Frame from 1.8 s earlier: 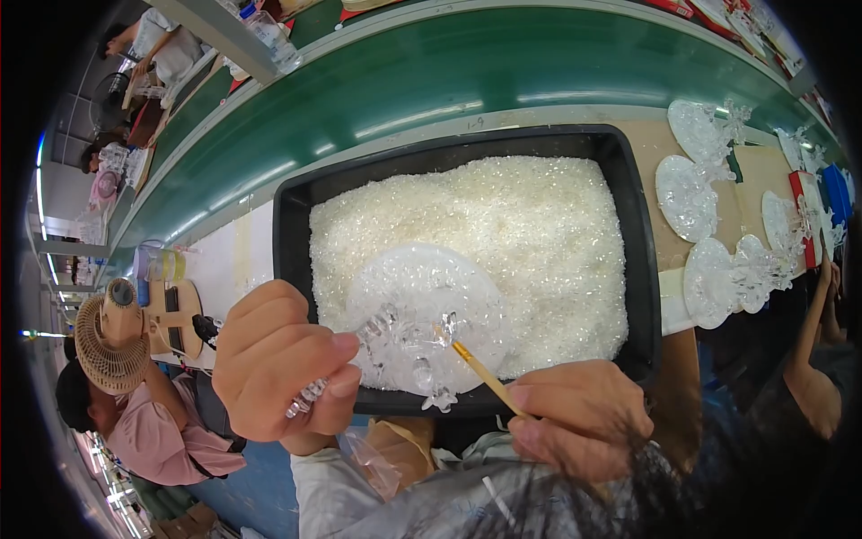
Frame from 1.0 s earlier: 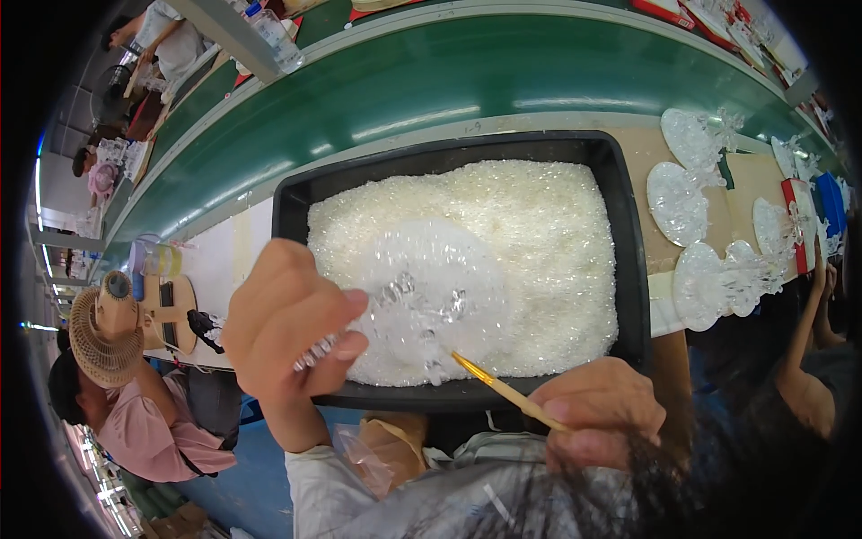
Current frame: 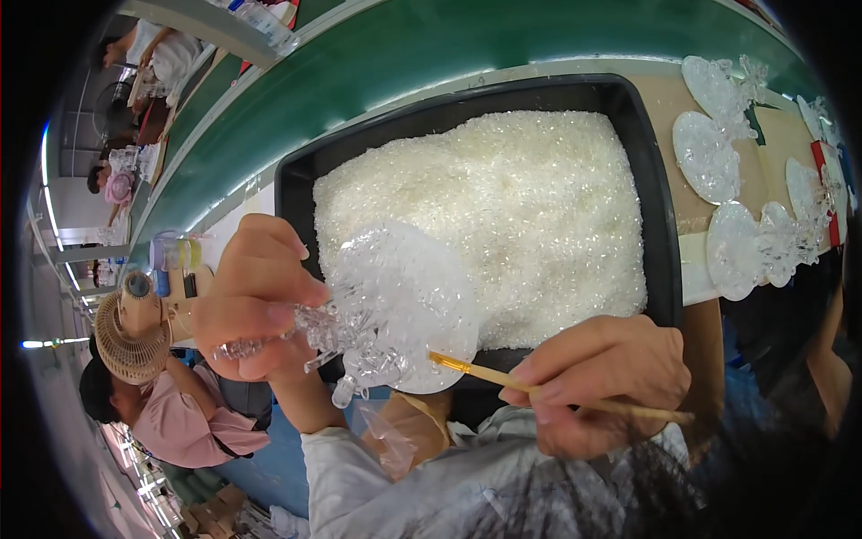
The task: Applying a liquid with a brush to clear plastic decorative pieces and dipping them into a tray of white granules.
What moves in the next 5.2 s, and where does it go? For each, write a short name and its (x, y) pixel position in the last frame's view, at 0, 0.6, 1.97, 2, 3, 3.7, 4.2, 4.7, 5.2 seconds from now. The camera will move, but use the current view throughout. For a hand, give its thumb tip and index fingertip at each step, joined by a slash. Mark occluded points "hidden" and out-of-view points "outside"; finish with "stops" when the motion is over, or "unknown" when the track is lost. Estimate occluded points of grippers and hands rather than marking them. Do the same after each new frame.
thin wooden brush with gold ferrule: (552, 393) (549, 398) (558, 395) (557, 394) (625, 326) (631, 338) (614, 364) (630, 341) (555, 372)
clear plastic ornament on round base: (391, 310) (390, 312) (389, 315) (388, 317) (307, 17) (273, 51) stops
clear plastic ornament on round base: hidden hidden hidden hidden hidden (285, 285) (239, 253) (407, 242) (447, 284)
left hand: (288, 347)/(273, 318) (286, 359)/(275, 323) (294, 372)/(288, 329) (293, 371)/(287, 328) outside (261, 287)/(252, 298) (199, 253)/(184, 244) (354, 186)/(331, 161) (421, 272)/(412, 239)
right hand: (528, 399)/(553, 386) (536, 416)/(560, 406) (530, 409)/(563, 394) (529, 413)/(564, 396) (651, 361)/(673, 334) (648, 362)/(670, 334) (618, 364)/(645, 345) (638, 349)/(662, 322) (534, 365)/(538, 358)

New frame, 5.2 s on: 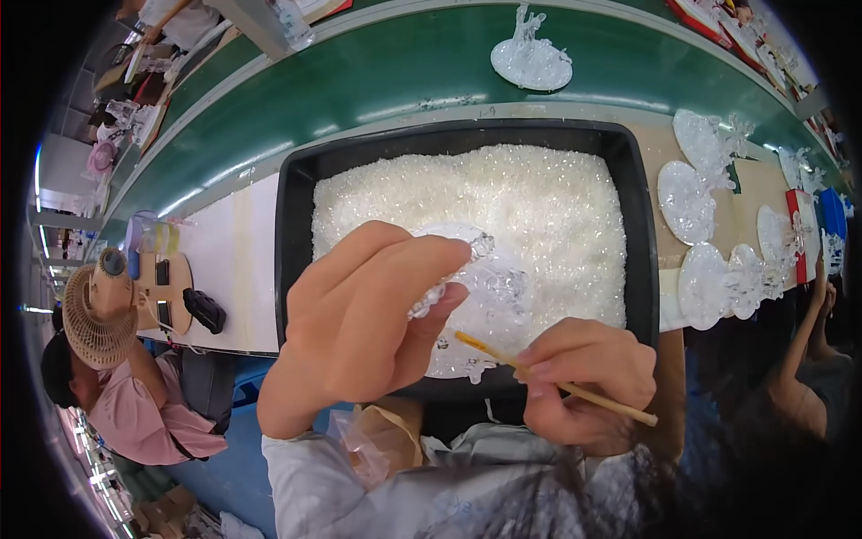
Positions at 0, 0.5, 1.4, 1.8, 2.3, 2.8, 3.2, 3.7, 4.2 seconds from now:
thin wooden brush with gold ferrule: (555, 380) (545, 388) (514, 396) (548, 378) (534, 377) (524, 370) (520, 373) (518, 381) (522, 381)
clear plastic ornament on round base: (469, 296) (473, 308) (472, 317) (477, 317) (469, 321) (467, 325) stops
left hand: (437, 285)/(448, 251) (443, 280)/(441, 247) (438, 263)/(437, 222) (432, 273)/(441, 241) (423, 277)/(430, 244) (425, 269)/(434, 242) (434, 269)/(429, 223) (432, 268)/(435, 246) (438, 267)/(435, 224)
right hand: (533, 374)/(542, 366) (525, 379)/(531, 376) (495, 401)/(508, 390) (518, 401)/(541, 381) (510, 391)/(529, 371) (514, 373)/(524, 364) (499, 370)/(510, 353) (494, 394)/(508, 368) (506, 399)/(524, 376)

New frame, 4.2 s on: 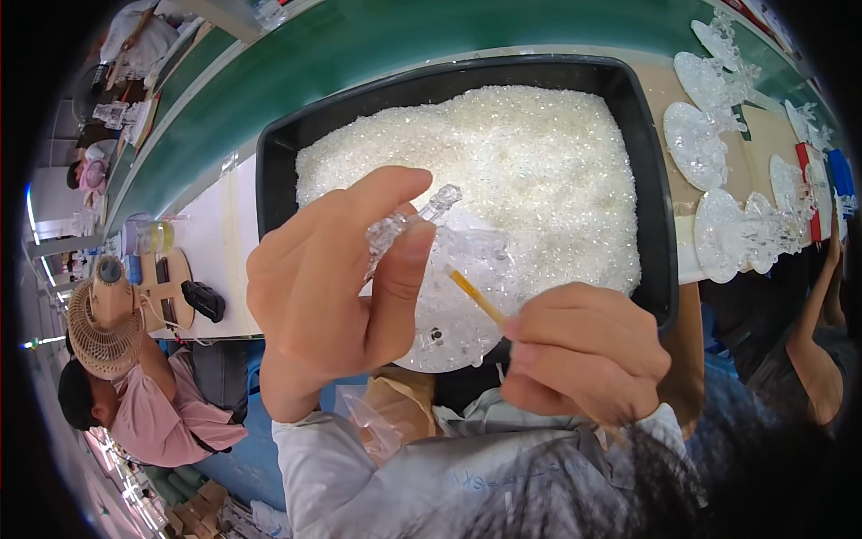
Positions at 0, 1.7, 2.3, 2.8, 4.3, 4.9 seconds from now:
thin wooden brush with gold ferrule: (528, 345) (575, 348) (559, 351) (556, 349) (560, 383) (570, 374)
left hand: (414, 216)/(408, 167) (411, 239)/(406, 210) (414, 236)/(406, 210) (412, 239)/(406, 214) (385, 254)/(366, 214) (364, 258)/(351, 214)
right hand: (511, 366)/(528, 339) (529, 341)/(545, 323) (540, 334)/(544, 328) (547, 337)/(552, 330) (539, 411)/(559, 383) (548, 399)/(572, 380)

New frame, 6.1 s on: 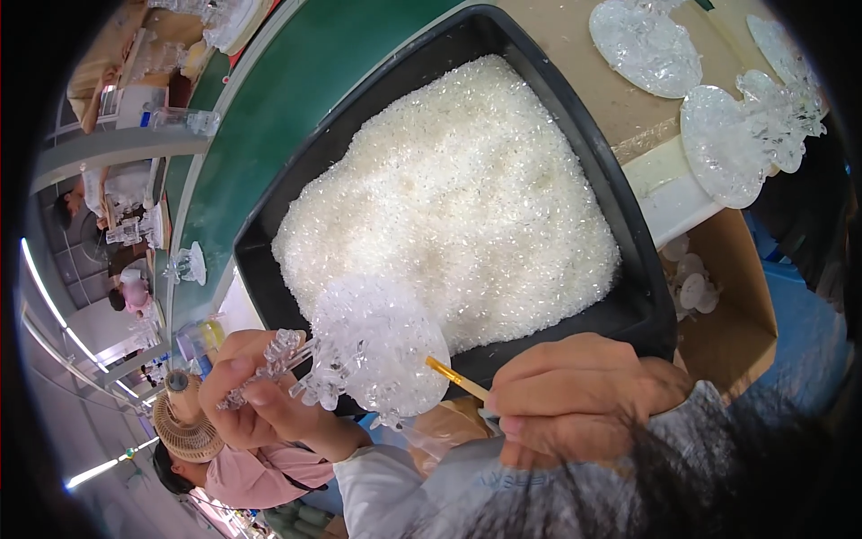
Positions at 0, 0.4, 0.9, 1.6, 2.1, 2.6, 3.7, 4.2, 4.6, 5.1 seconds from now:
thin wooden brush with gold ferrule: (512, 410) (508, 402) (412, 430) (385, 413) (423, 434) (420, 424) (385, 428) (381, 425) (412, 438) (527, 354)
clear plastic ornament on round base: (373, 346) (386, 332) (376, 279) (377, 269) (360, 282) (347, 295) (348, 292) (348, 294) (289, 321) hidden
left hand: (244, 389)/(229, 355) (249, 377)/(226, 338) (220, 313)/(202, 283) (214, 329)/(196, 306) (209, 325)/(196, 302) (200, 326)/(191, 301) (205, 319)/(198, 298) (206, 316)/(201, 295) (195, 280)/(188, 259) outside
right hand: (501, 431)/(526, 421) (506, 443)/(527, 420) (430, 459)/(420, 452) (397, 433)/(392, 437) (421, 457)/(429, 450) (417, 443)/(425, 435) (382, 432)/(373, 431) (376, 427)/(365, 424) (409, 444)/(396, 450) (496, 338)/(497, 339)

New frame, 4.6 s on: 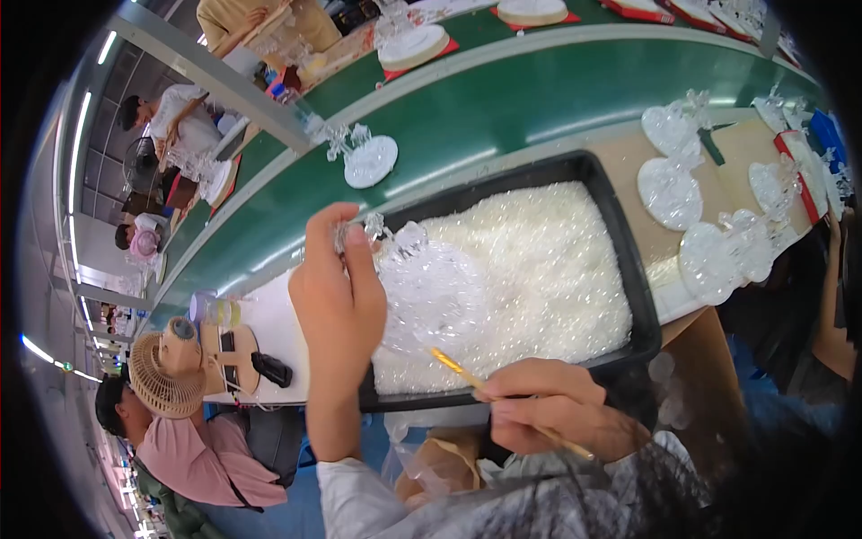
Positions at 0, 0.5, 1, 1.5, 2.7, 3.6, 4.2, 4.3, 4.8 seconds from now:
thin wooden brush with gold ferrule: (505, 400) (585, 358) (589, 349) (606, 312) hidden (524, 345) (516, 357) (520, 355) (500, 362)
clear plastic ornament on round base: (428, 290) (531, 59) (575, 80) stops
clear plastic ornament on round base: (368, 159) (368, 159) (412, 129) (373, 223) (415, 303) (414, 297) (420, 294) (428, 291) (443, 286)
left hand: (351, 224)/(345, 207) (458, 71)/(446, 69) (372, 115)/(368, 105) (317, 198)/(316, 184) (405, 262)/(399, 248) (404, 272)/(396, 243) (388, 290)/(385, 273) (386, 297)/(379, 286) (421, 319)/(412, 323)
right hand: (491, 415)/(496, 403) (563, 348)/(572, 339) (570, 351)/(574, 340) (606, 324)/(592, 311) (536, 331)/(536, 327) (525, 345)/(524, 363) (522, 359)/(513, 370) (528, 359)/(519, 371) (501, 362)/(492, 373)

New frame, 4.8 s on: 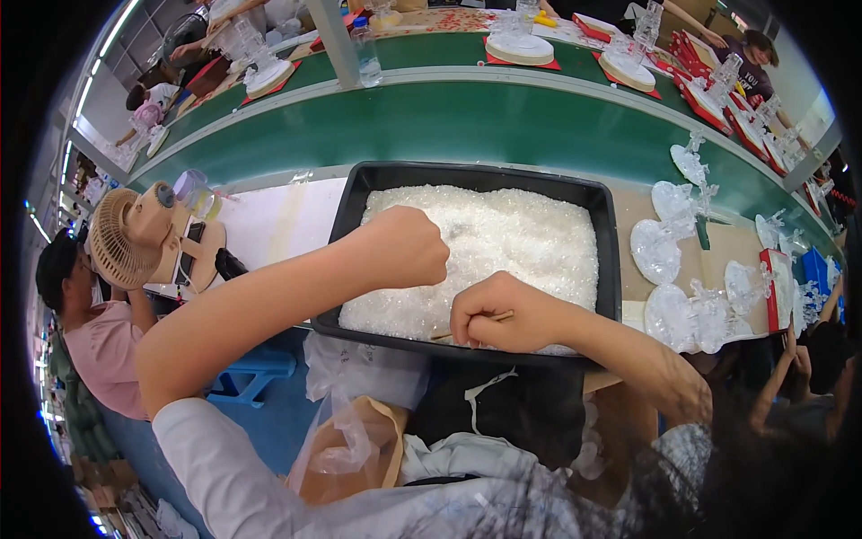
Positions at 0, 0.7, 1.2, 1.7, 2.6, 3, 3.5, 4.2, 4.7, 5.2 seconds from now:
thin wooden brush with gold ferrule: (475, 326) (479, 323) (517, 323) (546, 324) (570, 238) (550, 250) (526, 264) (518, 277) (536, 246) (526, 288)
clear plastic ornament on round base: (448, 243) (447, 246) (445, 267) (444, 237) (448, 223) (450, 221) (460, 210) (462, 183) (444, 200) (447, 196)
left hand: (412, 269)/(404, 268) (431, 274)/(402, 250) (434, 252)/(407, 248) (416, 239)/(405, 194) (403, 258)/(434, 238) (404, 252)/(442, 247) (399, 228)/(447, 237) (403, 227)/(427, 212) (388, 233)/(417, 228) (381, 216)/(411, 208)
right hand: (477, 327)/(466, 334) (464, 324)/(453, 331) (525, 338)/(511, 344) (550, 334)/(541, 338) (584, 214)/(555, 200) (520, 227)/(490, 178) (511, 252)/(481, 181) (511, 228)/(495, 150) (532, 202)/(534, 121) (511, 270)/(479, 170)

